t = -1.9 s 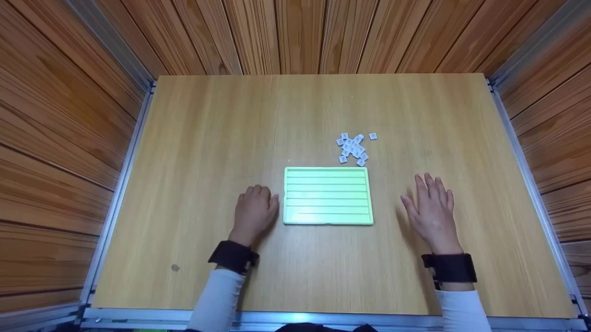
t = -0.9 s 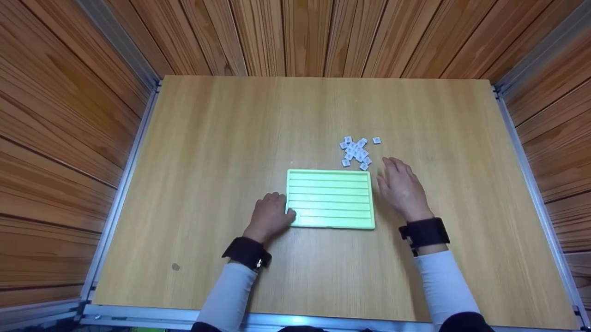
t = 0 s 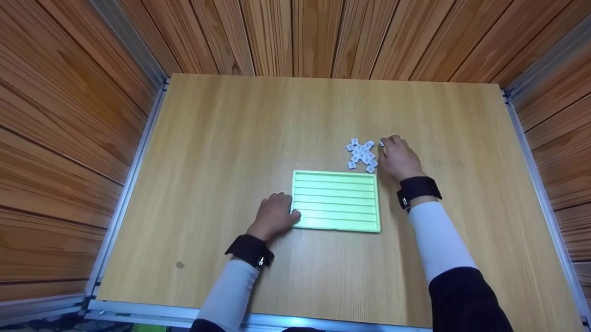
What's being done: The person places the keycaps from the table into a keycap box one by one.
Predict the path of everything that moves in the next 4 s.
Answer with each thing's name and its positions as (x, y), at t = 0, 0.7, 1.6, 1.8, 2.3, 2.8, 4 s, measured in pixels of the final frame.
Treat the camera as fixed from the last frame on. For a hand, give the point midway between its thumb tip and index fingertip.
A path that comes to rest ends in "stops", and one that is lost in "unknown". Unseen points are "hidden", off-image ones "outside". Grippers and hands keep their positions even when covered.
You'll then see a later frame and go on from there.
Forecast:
small white keycap: (382, 144) hidden (385, 155) (383, 161) (369, 175) (339, 179) hidden
right hand: (387, 148) (387, 147) (385, 156) (384, 162) (370, 175) (340, 179) (302, 177)

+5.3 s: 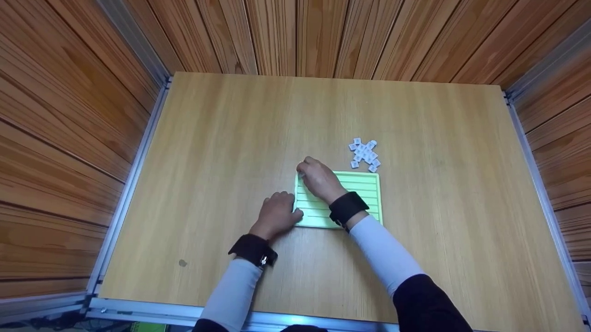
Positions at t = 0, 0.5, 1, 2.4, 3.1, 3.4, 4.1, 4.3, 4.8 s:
small white keycap: (373, 144) (373, 144) (373, 144) (372, 144) (376, 146) (376, 145) (356, 160) (348, 166) (329, 173)
right hand: (306, 175) (324, 167) (348, 161) (377, 145) (380, 147) (378, 147) (354, 164) (347, 168) (332, 174)

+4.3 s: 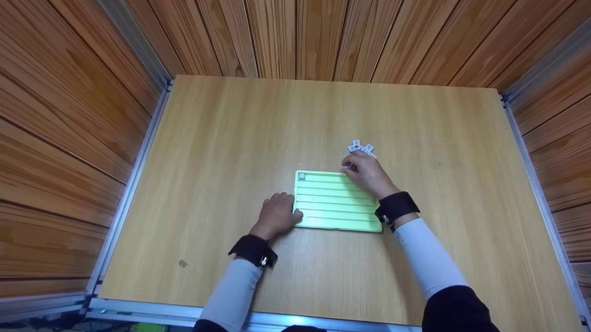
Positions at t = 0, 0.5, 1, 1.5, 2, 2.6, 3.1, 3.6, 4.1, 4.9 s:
small white keycap: (347, 167) (328, 174) (317, 176) (310, 177) stops
right hand: (346, 169) (331, 175) (319, 178) (313, 178) (311, 177) (310, 177) (310, 177) (318, 176) (333, 173) (362, 166)

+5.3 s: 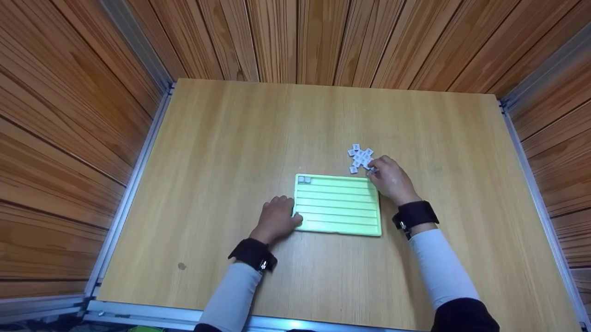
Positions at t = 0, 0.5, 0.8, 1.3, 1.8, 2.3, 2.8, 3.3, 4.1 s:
small white keycap: (372, 172) (371, 173) (371, 172) (372, 170) (373, 168) (369, 166) (357, 166) (351, 169) (328, 175)
right hand: (373, 171) (372, 174) (372, 175) (373, 174) (375, 171) (370, 167) (359, 168) (352, 172) (331, 178)

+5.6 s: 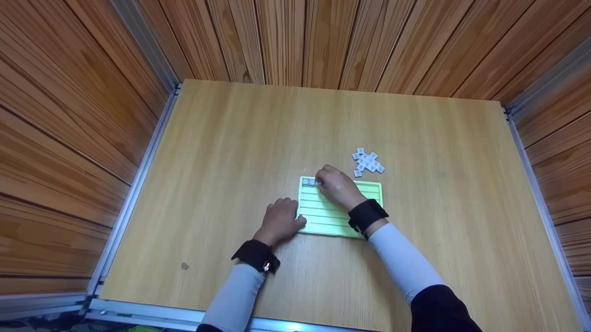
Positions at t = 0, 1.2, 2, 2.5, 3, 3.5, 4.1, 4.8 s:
small white keycap: (357, 173) hidden (356, 172) (359, 173) (359, 172) (357, 170) (352, 172) (346, 175)
right hand: (323, 185) (354, 174) (357, 176) (360, 175) (359, 174) (358, 172) (353, 174) (348, 178)

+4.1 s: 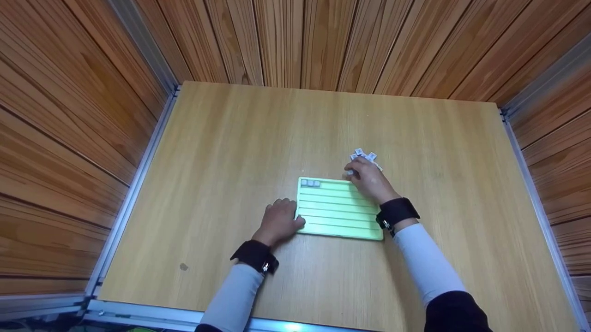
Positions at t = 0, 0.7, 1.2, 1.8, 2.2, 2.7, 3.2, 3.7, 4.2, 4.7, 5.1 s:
small white keycap: (350, 172) (344, 176) (334, 180) (324, 183) stops
right hand: (351, 174) (346, 178) (338, 181) (327, 185) (326, 185) (325, 185) (328, 183) (338, 181) (348, 178) (361, 170) (376, 169)

